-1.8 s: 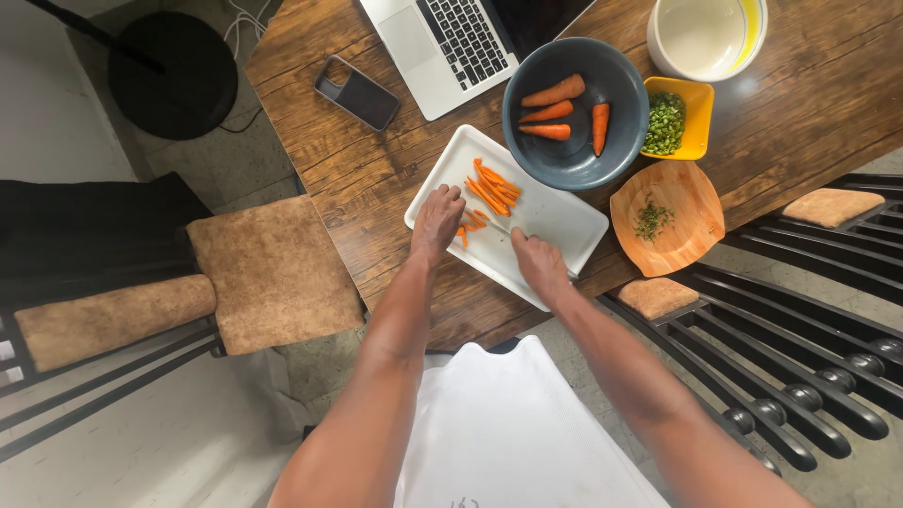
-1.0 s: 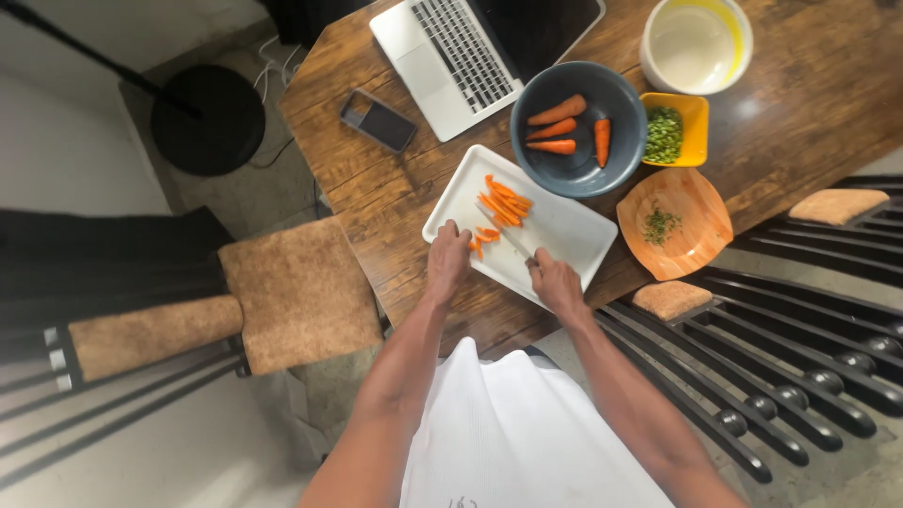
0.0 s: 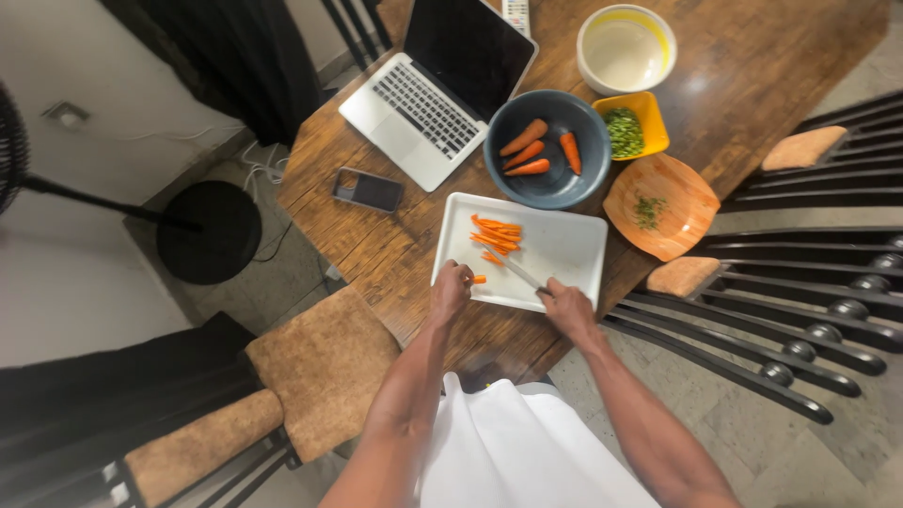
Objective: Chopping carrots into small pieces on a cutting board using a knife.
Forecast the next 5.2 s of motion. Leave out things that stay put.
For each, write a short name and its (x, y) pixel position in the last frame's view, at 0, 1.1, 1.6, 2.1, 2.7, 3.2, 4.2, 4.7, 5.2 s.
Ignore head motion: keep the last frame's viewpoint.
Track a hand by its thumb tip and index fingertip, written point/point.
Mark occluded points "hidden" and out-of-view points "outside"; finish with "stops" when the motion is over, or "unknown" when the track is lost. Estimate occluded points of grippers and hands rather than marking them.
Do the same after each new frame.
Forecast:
kitchen knife: (523, 275) (510, 279) (513, 280) (509, 279) (508, 275) (516, 282) (499, 278) (517, 295) (539, 301)
short carrot slice: (477, 279) (494, 279) (493, 274) (495, 283) (493, 273) (494, 275) (488, 277) (490, 281) (495, 283)
left hand: (467, 284)/(471, 278) (495, 276)/(496, 282) (491, 279)/(494, 284) (492, 279)/(495, 283) (493, 276)/(492, 278) (488, 280)/(491, 281) (497, 280)/(489, 282) (497, 287)/(497, 291) (502, 283)/(496, 283)
right hand: (539, 293)/(546, 298) (534, 303)/(542, 304) (535, 299)/(543, 300) (532, 301)/(541, 301) (528, 296)/(538, 299) (525, 300)/(536, 307) (521, 298)/(532, 296) (545, 314)/(555, 313) (580, 319)/(583, 316)

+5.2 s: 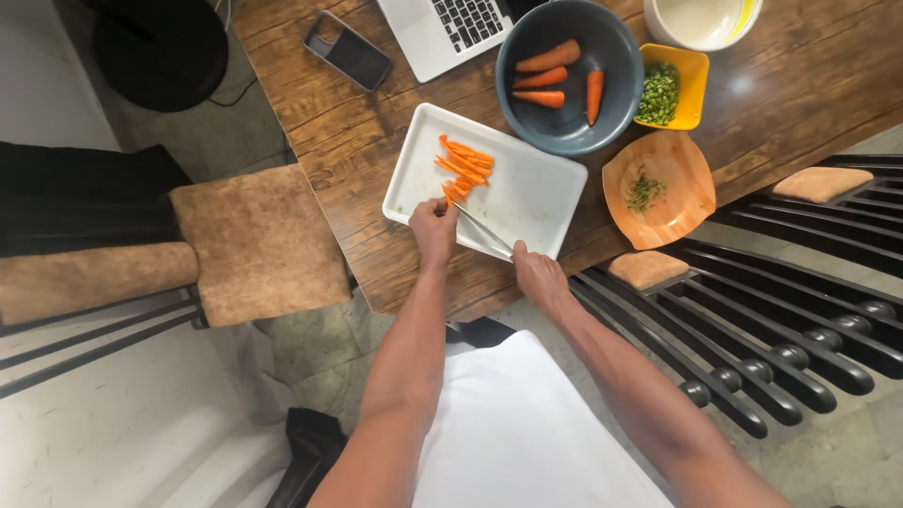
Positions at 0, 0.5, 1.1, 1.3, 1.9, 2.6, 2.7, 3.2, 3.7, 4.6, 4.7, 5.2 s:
kitchen knife: (487, 231) (481, 231) (463, 223) (472, 215) (466, 222) (468, 221) (468, 221) (467, 211) (487, 222) (520, 213) (522, 211) (494, 228)
short carrot slice: (447, 202) (445, 205) (443, 206) (446, 203) (434, 199) (457, 184) stops
left hand: (453, 204)/(447, 203) (440, 213)/(430, 202) (432, 198)/(433, 175) (436, 213)/(444, 202) (432, 206)/(437, 184) (425, 200)/(435, 187) (427, 199)/(436, 187) (426, 199)/(432, 192) (421, 211)/(419, 189) (469, 193)/(470, 188) (474, 192)/(471, 182) (442, 191)/(439, 185)
right hand: (522, 260)/(525, 258) (498, 262)/(510, 265) (483, 248)/(486, 249) (492, 244)/(499, 248) (485, 239)/(495, 242) (486, 240)/(494, 242) (496, 242)/(496, 241) (490, 228)/(499, 225) (502, 238)/(515, 245) (533, 247)/(537, 258) (533, 246)/(537, 256) (515, 250)/(522, 257)

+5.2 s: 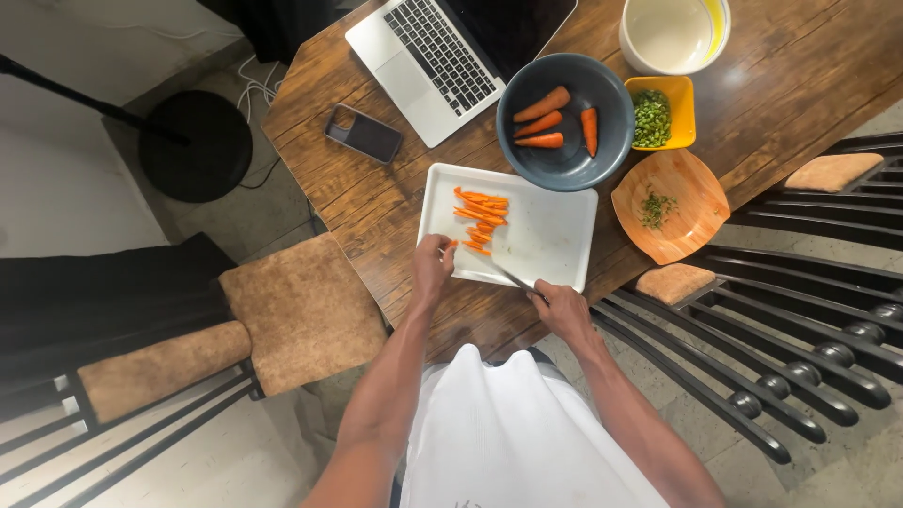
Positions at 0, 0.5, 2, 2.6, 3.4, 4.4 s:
kitchen knife: (508, 275) (503, 258) (491, 232) (492, 238) (488, 232) (491, 241)
bunch of carrot sticks: (483, 209) (483, 209) (465, 218) (467, 221) (470, 226) (473, 227)
left hand: (452, 248)/(448, 243) (462, 268)/(462, 261) (463, 243)/(463, 199) (471, 244)/(469, 207) (473, 244)/(468, 216) (474, 243)/(472, 213)
right hand: (532, 295)/(540, 299) (527, 280)/(535, 288) (508, 268)/(511, 267) (509, 270)/(514, 267) (502, 266)/(507, 270) (503, 275)/(510, 281)

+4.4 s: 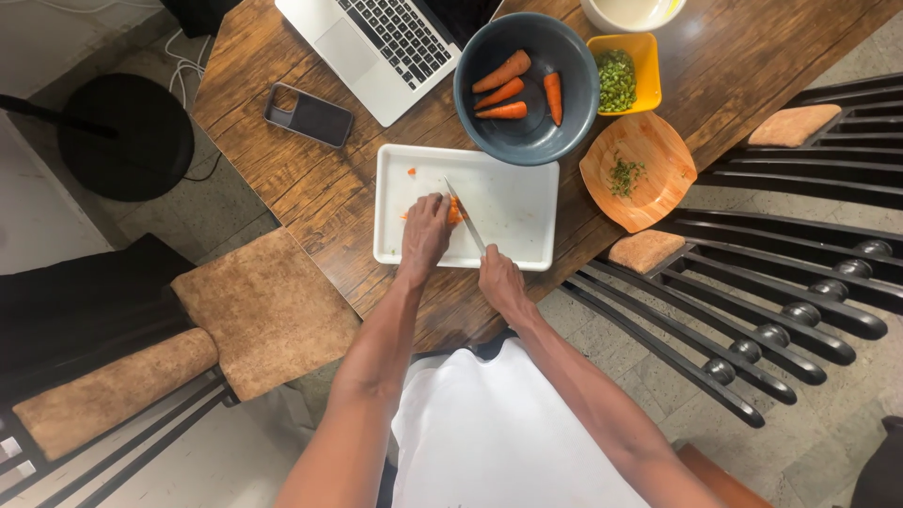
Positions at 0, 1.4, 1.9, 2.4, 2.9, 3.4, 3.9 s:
left hand: (451, 225)/(447, 194) (434, 225)/(433, 199) (439, 228)/(430, 204) (433, 229)/(429, 204) (433, 229)/(429, 200) (455, 229)/(429, 200) (446, 229)/(439, 209)
right hand: (483, 256)/(491, 262) (485, 245)/(489, 269) (496, 272)/(506, 273) (481, 259)/(492, 261) (500, 260)/(499, 258) (492, 260)/(500, 265) (488, 258)/(498, 264)

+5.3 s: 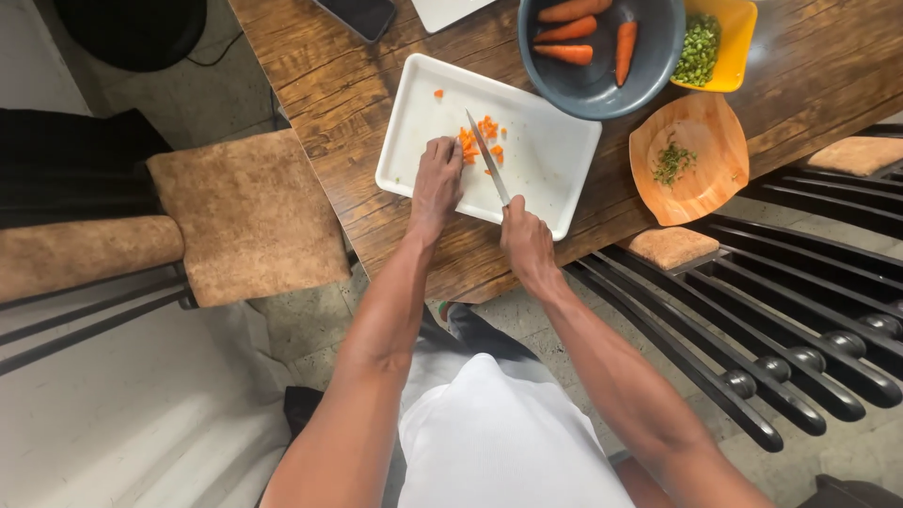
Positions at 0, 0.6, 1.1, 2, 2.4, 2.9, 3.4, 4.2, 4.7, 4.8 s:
kitchen knife: (490, 162) (481, 163) (479, 152) (482, 163) (479, 162) (476, 157) (495, 178) (477, 172) (467, 154) (471, 157)
right hand: (504, 209)/(515, 216) (505, 212)/(508, 212) (499, 198)/(505, 198) (502, 206)/(512, 211) (496, 206)/(508, 211) (506, 208)/(506, 202) (515, 227)/(519, 234) (502, 219)/(508, 220) (494, 207)/(496, 203) (497, 203)/(500, 204)

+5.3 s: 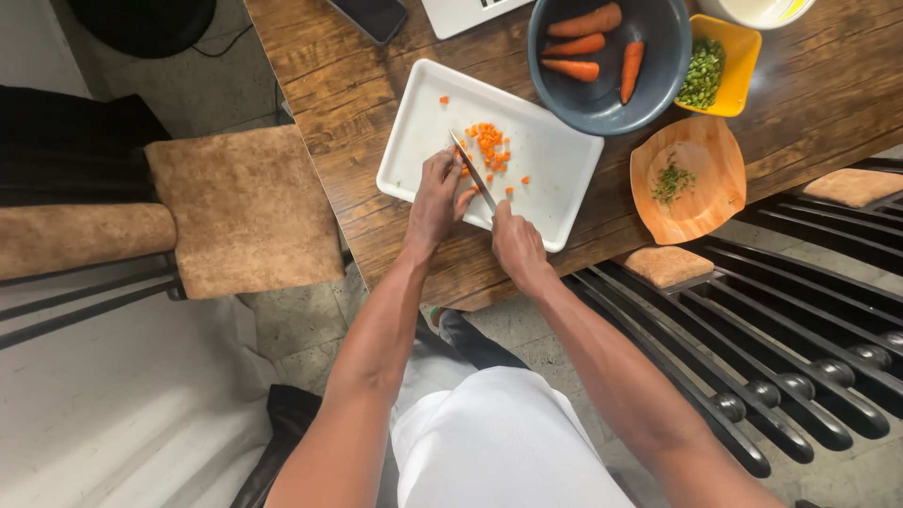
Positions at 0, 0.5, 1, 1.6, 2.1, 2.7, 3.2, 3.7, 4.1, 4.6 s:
kitchen knife: (476, 175) (467, 162) (486, 197) (493, 179) (487, 181) (475, 183) (477, 187) (487, 176) (472, 194) (458, 184)
left hand: (473, 196)/(459, 155) (465, 183)/(458, 161) (465, 180)/(456, 160) (469, 191)/(443, 150) (474, 189)/(451, 153) (460, 179)/(458, 165) (455, 177)/(451, 155) (450, 186)/(451, 162) (448, 180)/(446, 171) (447, 183)/(447, 172)
right hand: (498, 221)/(506, 220) (491, 209)/(496, 209) (519, 245)/(522, 244) (508, 226)/(516, 230) (504, 225)/(515, 229) (500, 231)/(505, 228) (509, 237)/(513, 231) (504, 218)/(516, 222) (493, 233)/(504, 237) (492, 229)/(495, 224)

